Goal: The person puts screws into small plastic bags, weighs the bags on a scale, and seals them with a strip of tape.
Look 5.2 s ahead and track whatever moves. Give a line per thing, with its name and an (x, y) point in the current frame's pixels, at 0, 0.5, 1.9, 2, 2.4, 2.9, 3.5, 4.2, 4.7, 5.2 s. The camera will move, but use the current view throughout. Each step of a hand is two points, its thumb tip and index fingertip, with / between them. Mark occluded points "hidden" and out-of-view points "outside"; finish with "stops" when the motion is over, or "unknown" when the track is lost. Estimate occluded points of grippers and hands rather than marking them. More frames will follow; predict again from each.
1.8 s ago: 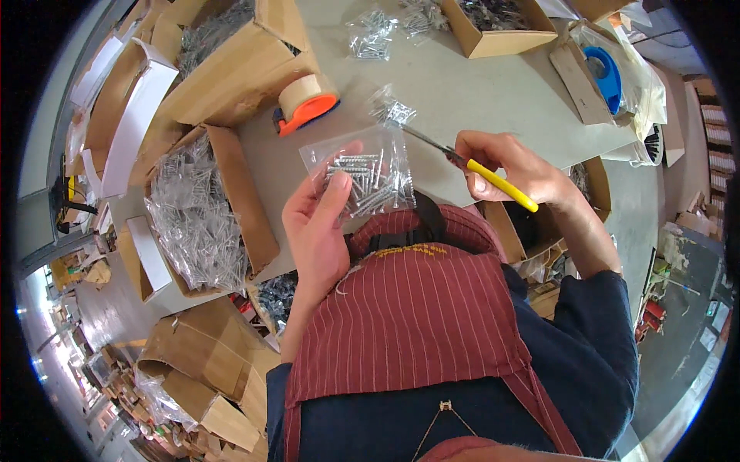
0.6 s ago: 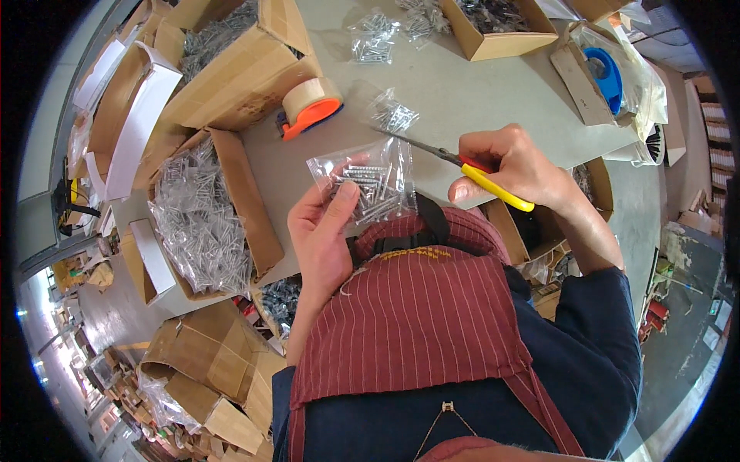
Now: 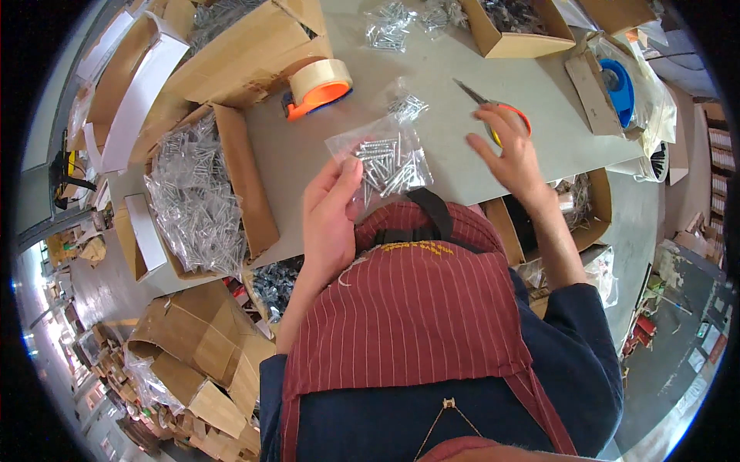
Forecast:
clear plastic bag of screws: (384, 162) (393, 161) (401, 154) (396, 156) (413, 165) (408, 173) (416, 178) (420, 176) (418, 178) (323, 119)
left hand: (356, 163)/(370, 143) (393, 176)/(387, 142) (412, 187)/(393, 138) (407, 184)/(387, 141) (411, 209)/(404, 164) (389, 174)/(385, 140) (392, 179)/(393, 156) (389, 167)/(394, 157) (384, 165)/(382, 153) (288, 109)/(285, 102)
right hand: (473, 137)/(482, 108) (415, 178)/(407, 158) (424, 179)/(423, 166) (421, 184)/(420, 169) (438, 166)/(432, 153) (424, 194)/(415, 165) (430, 195)/(435, 180) (435, 192)/(434, 174) (434, 194)/(431, 172) (469, 130)/(463, 120)

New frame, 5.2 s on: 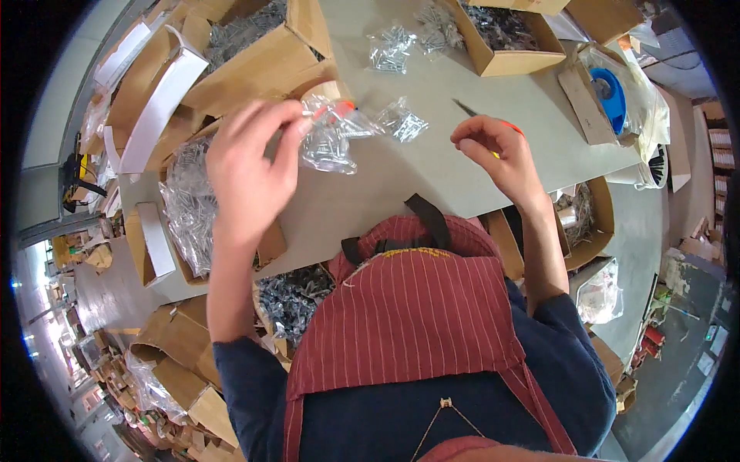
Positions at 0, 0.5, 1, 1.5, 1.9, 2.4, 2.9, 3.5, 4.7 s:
clear plastic bag of screws: (332, 135) (386, 177) (409, 199) (422, 208) (417, 204) (425, 213) (412, 205) (283, 283) (246, 272)
left hand: (301, 125)/(299, 119) (359, 144)/(359, 136) (395, 168)/(398, 172) (405, 185)/(412, 189) (403, 184)/(402, 180) (424, 203)/(419, 191) (409, 211)/(399, 194) (277, 282)/(278, 269) (241, 278)/(237, 260)
right hand: (464, 146)/(458, 138) (428, 181)/(410, 136) (423, 200)/(418, 185) (428, 200)/(428, 198) (421, 206)/(422, 198) (433, 195)/(438, 196) (418, 144)/(415, 147) (136, 275)/(136, 273) (123, 121)/(122, 111)

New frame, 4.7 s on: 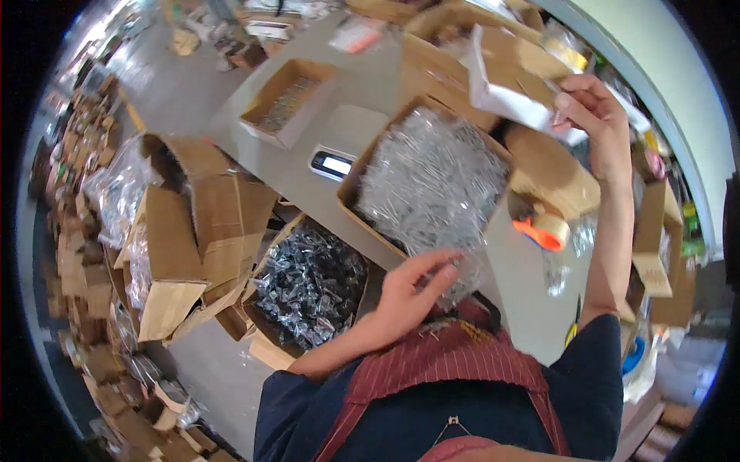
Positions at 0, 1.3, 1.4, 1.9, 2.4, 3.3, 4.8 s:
clear plastic bag of screws: (459, 275) (584, 353) (587, 354) (590, 355) (588, 358) (602, 348) (597, 357)
left hand: (450, 274)/(455, 256) (586, 350)/(588, 343) (587, 350)/(592, 342) (588, 356)/(595, 345) (589, 357)/(592, 351) (611, 331)/(607, 328) (599, 365)/(603, 351)
right hand: (561, 98)/(561, 87) (620, 351)/(627, 337) (618, 351)/(624, 337) (622, 351)/(627, 338) (622, 355)/(626, 344) (611, 355)/(618, 348) (625, 349)/(631, 340)

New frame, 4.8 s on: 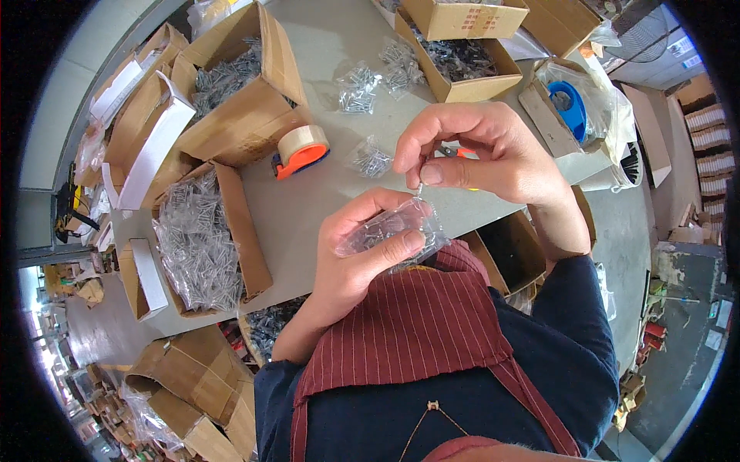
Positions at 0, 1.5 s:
clear plastic bag of screws: (399, 233) (382, 237)
single silver screw: (420, 187) (403, 196)
left hand: (418, 238)/(415, 209) (403, 236)/(399, 219)
right hand: (430, 179)/(407, 166) (413, 187)/(391, 171)

